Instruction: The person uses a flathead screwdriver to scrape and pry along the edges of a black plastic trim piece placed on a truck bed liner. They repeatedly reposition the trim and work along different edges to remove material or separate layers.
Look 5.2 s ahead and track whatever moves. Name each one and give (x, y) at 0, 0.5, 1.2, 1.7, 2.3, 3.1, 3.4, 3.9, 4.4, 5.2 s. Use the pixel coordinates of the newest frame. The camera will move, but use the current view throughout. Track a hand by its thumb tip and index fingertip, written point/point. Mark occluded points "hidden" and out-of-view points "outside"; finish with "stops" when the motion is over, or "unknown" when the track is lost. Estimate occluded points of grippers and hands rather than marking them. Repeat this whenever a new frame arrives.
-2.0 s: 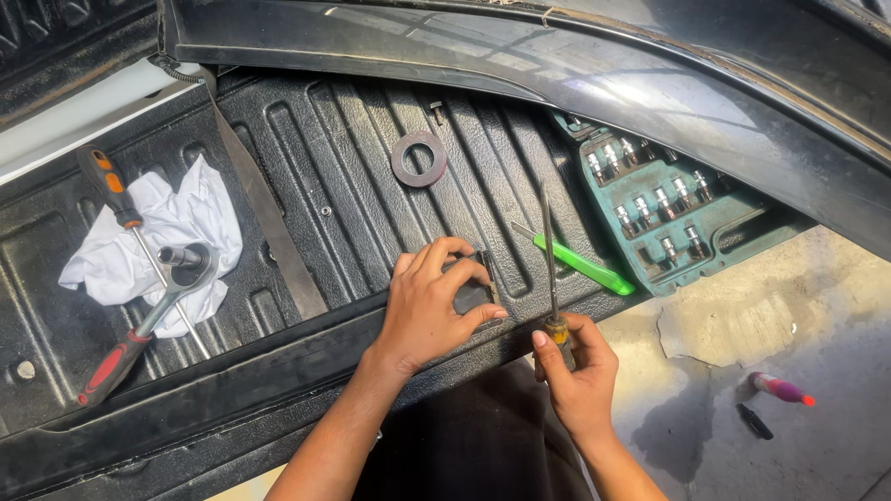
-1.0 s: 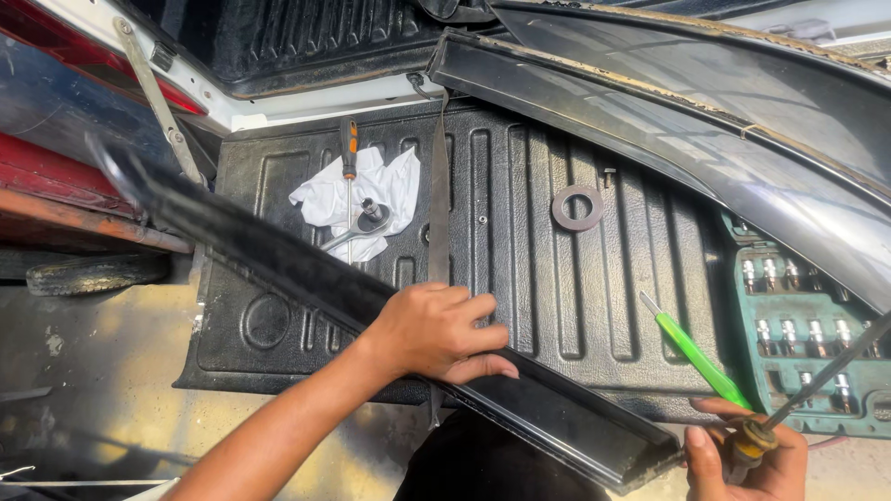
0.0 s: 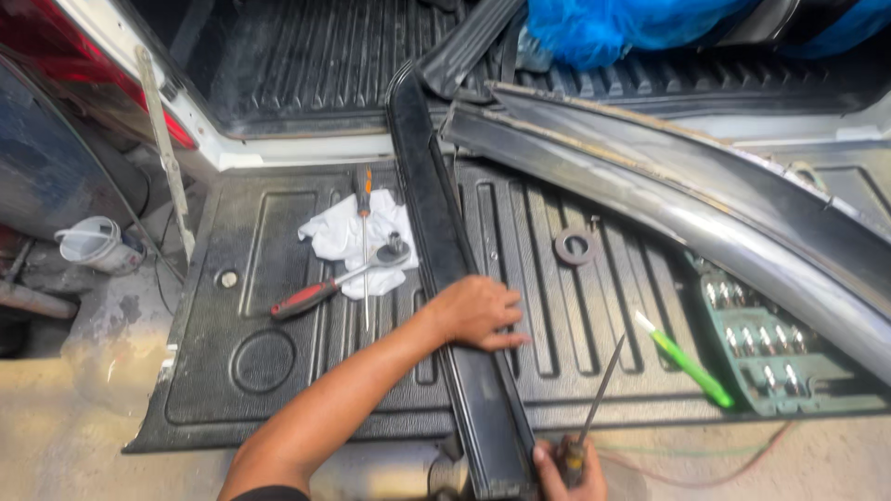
long black plastic trim piece: (445, 253) (445, 225) (450, 223) (446, 232) stops
flathead screwdriver with black and yellow handle: (590, 415) (534, 312) (732, 432) (641, 415) (662, 402) (667, 399) (651, 401) (660, 398) (643, 387) (689, 385)
left hand: (526, 342)/(496, 321) (499, 284)/(465, 243) (512, 294)/(483, 250) stops
right hand: (536, 441)/(554, 433) (512, 361)/(522, 356) (813, 469)/(790, 412) (732, 415)/(738, 407) (866, 428)/(769, 416) (817, 385)/(753, 392) (818, 381)/(748, 396) (813, 369)/(745, 389) (797, 367)/(732, 384) (816, 361)/(773, 391)

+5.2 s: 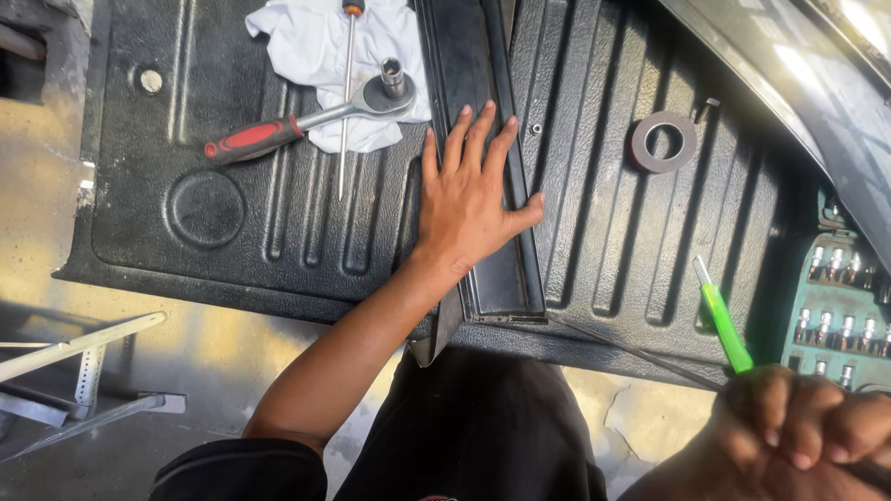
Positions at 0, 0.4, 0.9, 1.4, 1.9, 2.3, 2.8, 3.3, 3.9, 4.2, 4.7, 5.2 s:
flathead screwdriver with black and yellow handle: (707, 384) (667, 382) (674, 388) (674, 391) (676, 389) (634, 376) (643, 370) (637, 372) (655, 381) (675, 393) (682, 392) (695, 388)
right hand: outside/(819, 449) (871, 458)/(774, 422) (855, 454)/(750, 442) (836, 437)/(741, 428) (836, 437)/(733, 426) (851, 438)/(732, 426) (856, 432)/(749, 425) (856, 443)/(751, 420) outside/(793, 433) (867, 441)/(761, 403) (879, 457)/(791, 427) (870, 437)/(797, 435)

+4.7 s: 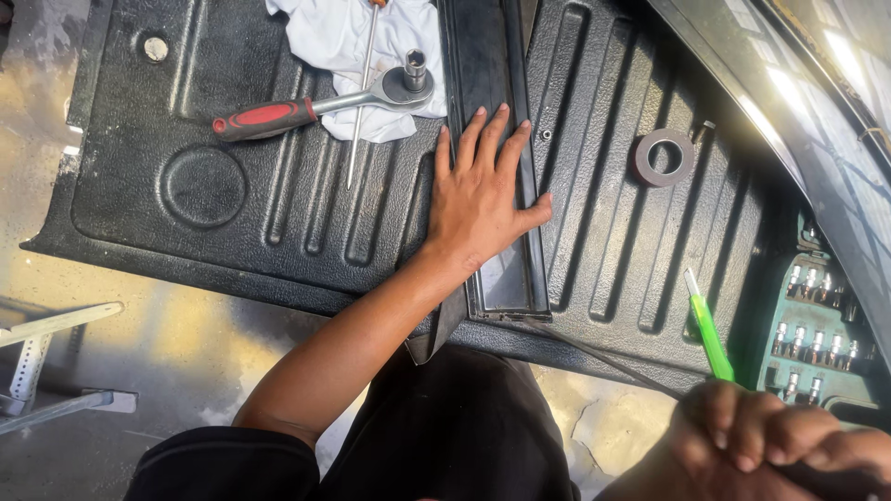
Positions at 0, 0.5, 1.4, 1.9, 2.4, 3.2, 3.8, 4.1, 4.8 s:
flathead screwdriver with black and yellow handle: (674, 395) (684, 393) (652, 377) (655, 382) (661, 374) (671, 389) (683, 391) (665, 384) (646, 382)
right hand: (854, 457)/(777, 428) (843, 440)/(779, 437) (858, 428)/(768, 418) (842, 448)/(752, 440) (852, 434)/(776, 417) (852, 451)/(760, 431) (868, 449)/(793, 422) (849, 443)/(758, 422) (841, 443)/(761, 433)

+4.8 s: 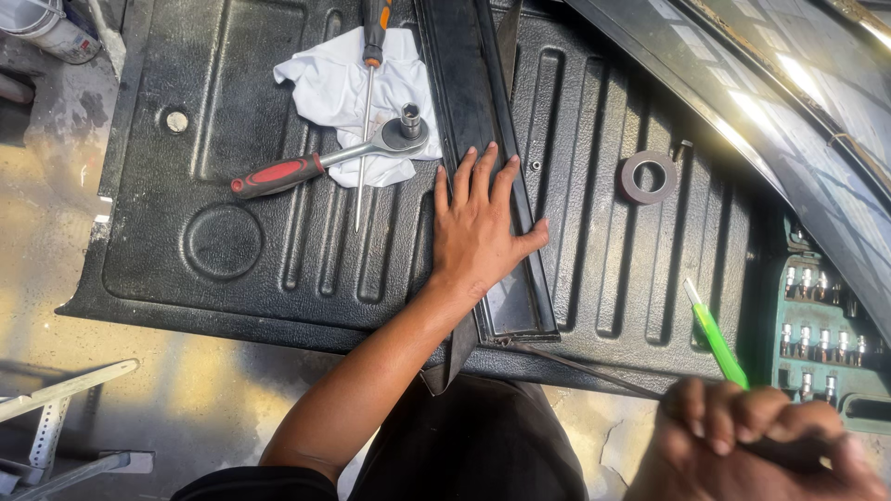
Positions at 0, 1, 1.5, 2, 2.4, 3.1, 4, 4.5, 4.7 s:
long black plastic trim piece: (472, 120) (486, 169) (478, 151) (480, 137) (478, 115) (476, 124) (506, 192) (519, 204) (521, 223)
flathead screwdriver with black and yellow handle: (654, 395) (606, 406) (629, 391) (635, 397) (617, 393) (647, 401) (673, 406) (683, 409) (644, 392)
right hand: (849, 441)/(770, 437) (785, 477)/(720, 451) (792, 480)/(726, 437) (812, 492)/(726, 447) (796, 441)/(719, 438) (829, 467)/(726, 438) (822, 456)/(725, 429) (826, 498)/(736, 438) (829, 483)/(743, 430)

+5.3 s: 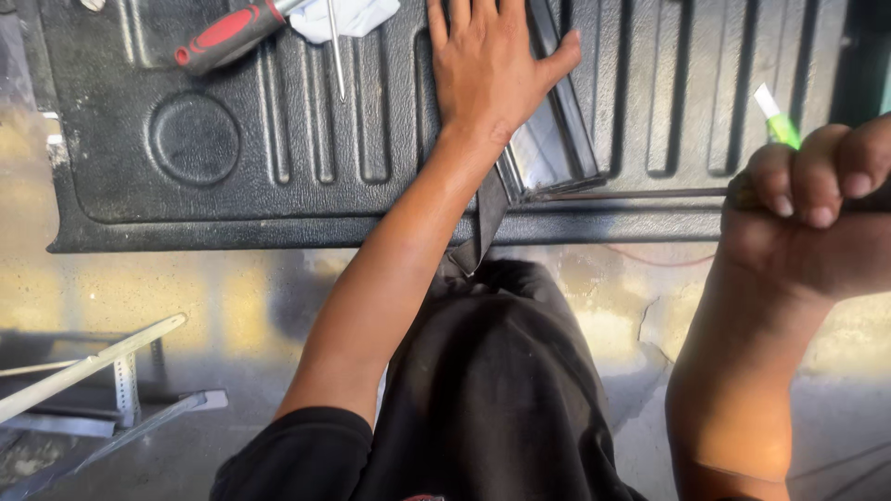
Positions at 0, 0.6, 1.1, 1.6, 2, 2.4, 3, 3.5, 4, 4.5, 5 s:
long black plastic trim piece: (550, 111) outside outside outside outside outside outside outside outside outside outside
flathead screwdriver with black and yellow handle: (717, 192) (726, 189) (723, 178) (710, 177) (755, 184) (718, 182) (714, 193) (769, 181) (714, 191) (734, 197) (687, 201)
left hand: (572, 36)/outside (575, 39)/outside (576, 40)/outside (576, 37)/outside (578, 37)/outside (577, 41)/outside (577, 40)/outside (579, 39)/outside (581, 40)/outside (582, 38)/outside (569, 181)/(561, 157)
right hand: outside/(845, 191) outside/(851, 159) outside/(857, 160) outside/(862, 162) outside/(868, 160) outside/(853, 158) outside/(851, 180) outside outside/(829, 174) outside/(879, 183) (648, 208)/(657, 165)

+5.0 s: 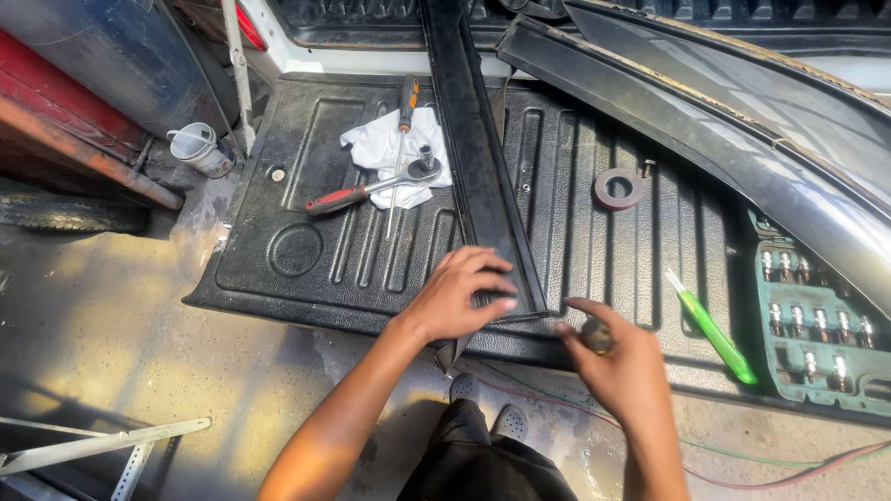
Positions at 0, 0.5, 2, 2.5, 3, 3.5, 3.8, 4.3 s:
flathead screwdriver with black and yellow handle: (593, 335) (541, 325) (640, 348) (600, 308) (599, 315) (594, 316) (594, 316) (607, 319)
left hand: (509, 309)/(508, 293) (492, 323)/(486, 316) (518, 263)/(502, 213) stops
right hand: (563, 335)/(572, 307) (516, 324)/(531, 314) (835, 371)/(725, 346) (751, 289)/(685, 297) (744, 298)/(684, 303) (745, 299)/(682, 308) (733, 303)/(675, 314) (746, 303)/(684, 315)

